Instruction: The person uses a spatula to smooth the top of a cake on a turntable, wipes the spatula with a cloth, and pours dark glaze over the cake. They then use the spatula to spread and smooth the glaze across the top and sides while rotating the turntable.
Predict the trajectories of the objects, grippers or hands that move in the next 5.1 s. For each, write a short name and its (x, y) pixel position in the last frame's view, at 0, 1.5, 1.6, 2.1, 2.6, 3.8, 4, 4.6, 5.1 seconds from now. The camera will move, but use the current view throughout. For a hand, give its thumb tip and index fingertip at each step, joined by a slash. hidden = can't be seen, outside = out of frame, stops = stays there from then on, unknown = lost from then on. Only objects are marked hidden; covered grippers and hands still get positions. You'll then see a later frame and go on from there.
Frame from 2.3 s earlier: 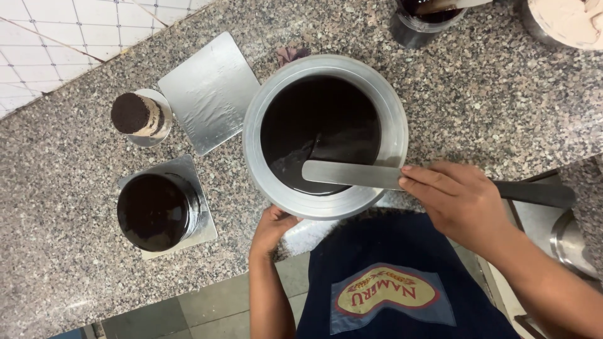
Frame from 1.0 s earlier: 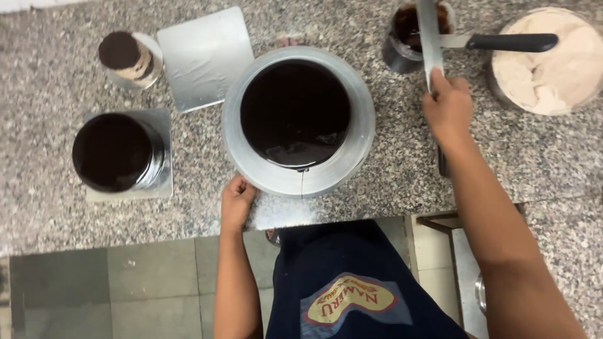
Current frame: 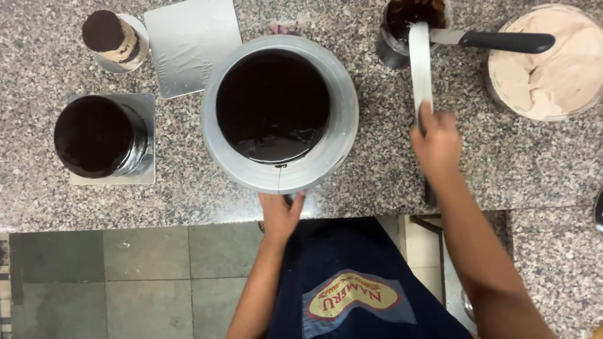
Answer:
long steel spatula with black handle: (423, 105) (438, 214) (436, 230) (414, 272) (430, 200) (357, 200) (451, 84) (394, 46) (403, 47)
round metal cake turntable: (280, 115) (261, 121) (261, 121) (261, 121) (261, 121) (261, 121) (261, 121) (268, 121) (271, 114)
round chocolate-glazed cake: (273, 107) (249, 115) (249, 115) (249, 115) (249, 115) (249, 115) (249, 115) (259, 116) (261, 109)
pink patterned cloth: (279, 29) (279, 29) (279, 29) (246, 96) (214, 164) (200, 201) (251, 206) (226, 172) (225, 171)
left hand: (302, 191)/(291, 173) (270, 116)/(256, 94) (279, 102)/(267, 80) (292, 94)/(289, 76) (246, 174)/(234, 170) (217, 176)/(220, 174) (238, 171)/(257, 167) (239, 142)/(236, 137) (229, 147)/(231, 140)
right hand: (416, 127)/(425, 104) (433, 220)/(439, 203) (430, 239)/(438, 222) (412, 280)/(422, 263) (376, 242)/(371, 226) (359, 224)/(355, 222) (402, 138)/(395, 135) (367, 74)/(365, 79) (372, 79)/(370, 91)

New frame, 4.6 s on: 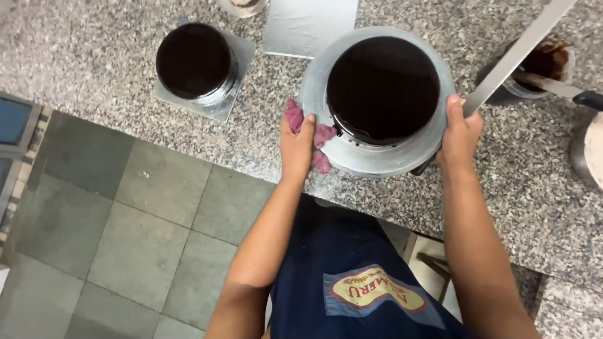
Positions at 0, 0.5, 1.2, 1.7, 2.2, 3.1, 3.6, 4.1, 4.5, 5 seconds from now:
long steel spatula with black handle: (495, 80) (505, 83) (507, 87) (508, 97) (508, 95) (515, 103) (518, 107) (511, 116) (512, 110) (517, 120)
round metal cake turntable: (377, 102) (383, 97) (378, 98) (379, 100) (378, 100) (381, 104) (383, 103) (383, 99) (386, 97) (395, 101)
round chocolate-glazed cake: (383, 91) (388, 87) (383, 88) (386, 90) (385, 91) (389, 95) (391, 94) (392, 91) (395, 89) (404, 92)
pink patterned cloth: (312, 137) (305, 138) (308, 144) (334, 185) (301, 149) (311, 145) (330, 174) (340, 189) stops
left hand: (309, 117)/(306, 112) (295, 119)/(296, 113) (313, 118)/(308, 109) (344, 164)/(342, 157) (299, 139)/(302, 140) (313, 133)/(319, 118) (329, 167)/(337, 153) (343, 189)/(356, 179) (328, 158)/(341, 157) (345, 172)/(348, 161)
right hand: (455, 98)/(448, 103) (459, 105)/(451, 116) (459, 111)/(448, 115) (462, 112)/(454, 114) (458, 116)/(452, 118) (463, 119)/(452, 123) (466, 122)/(455, 124) (457, 134)/(454, 126) (460, 132)/(456, 125) (465, 142)/(460, 136)

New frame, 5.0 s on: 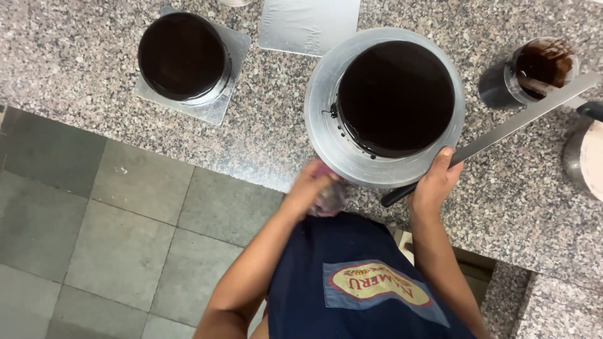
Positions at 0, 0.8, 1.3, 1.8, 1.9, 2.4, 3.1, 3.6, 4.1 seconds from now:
long steel spatula with black handle: (499, 133) (592, 191) (517, 203) (491, 133) (475, 131) (433, 147) (431, 151) (440, 154) (440, 154)
round metal cake turntable: (385, 107) (398, 114) (415, 105) (422, 122) (421, 125) (422, 121) (423, 119) (427, 121) (430, 120)
round chocolate-glazed cake: (396, 99) (412, 105) (435, 95) (445, 112) (444, 116) (449, 110) (451, 108) (455, 111) (459, 110)
pink patterned cloth: (329, 193) (287, 145) stops
left hand: (330, 177)/(333, 164) (357, 205)/(364, 191) (363, 169)/(371, 160) (375, 183)/(382, 173) (378, 186)/(386, 173) (374, 177)/(378, 162) (376, 178)/(380, 163) (375, 176)/(379, 160) (376, 173)/(381, 159)
right hand: (450, 151)/(444, 144) (581, 199)/(591, 188) (492, 245)/(475, 232) (528, 156)/(535, 133) (504, 163)/(499, 137) (485, 168)/(464, 149) (477, 162)/(467, 149) (483, 167)/(477, 152) (487, 167)/(477, 151)

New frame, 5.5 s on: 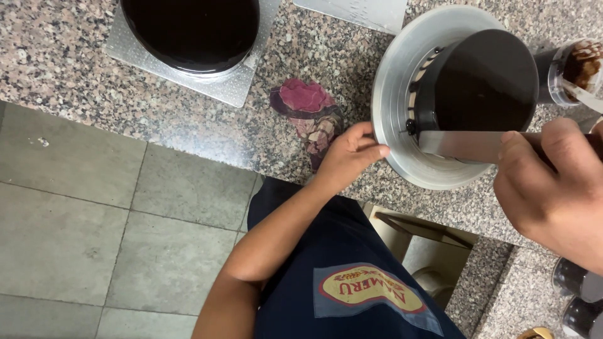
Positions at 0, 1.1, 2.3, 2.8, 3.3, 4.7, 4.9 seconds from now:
right hand: (537, 171)/(524, 150) (534, 174)/(520, 157) (532, 175)/(521, 158) (531, 177)/(519, 160) stops

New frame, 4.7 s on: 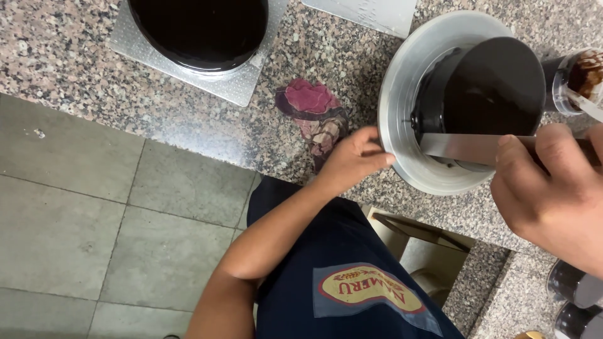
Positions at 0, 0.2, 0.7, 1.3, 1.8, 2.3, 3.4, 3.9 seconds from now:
left hand: (391, 157)/(390, 133) (388, 146)/(385, 126) (393, 156)/(393, 133) (390, 146)/(388, 122) (393, 150)/(393, 127) (391, 136)/(392, 115) (395, 139)/(388, 116) (403, 158)/(403, 127)

